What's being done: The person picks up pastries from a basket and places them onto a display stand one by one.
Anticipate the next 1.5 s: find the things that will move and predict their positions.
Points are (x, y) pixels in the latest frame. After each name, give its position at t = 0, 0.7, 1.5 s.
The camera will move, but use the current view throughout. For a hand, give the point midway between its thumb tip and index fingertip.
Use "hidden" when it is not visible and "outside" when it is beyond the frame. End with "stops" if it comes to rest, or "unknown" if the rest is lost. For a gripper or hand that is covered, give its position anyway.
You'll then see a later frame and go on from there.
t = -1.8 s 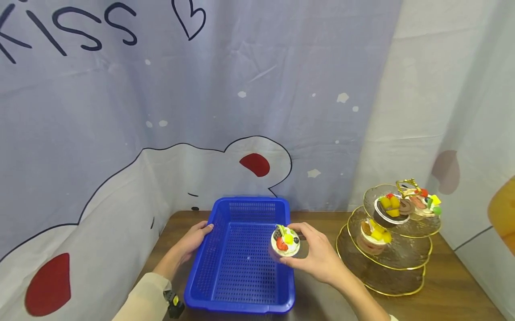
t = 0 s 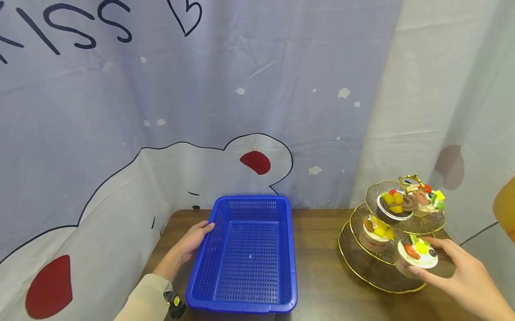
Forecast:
white cream cupcake with fruit topping: (417, 255) (415, 241) (414, 240)
right hand: (411, 253) (409, 235) (406, 230)

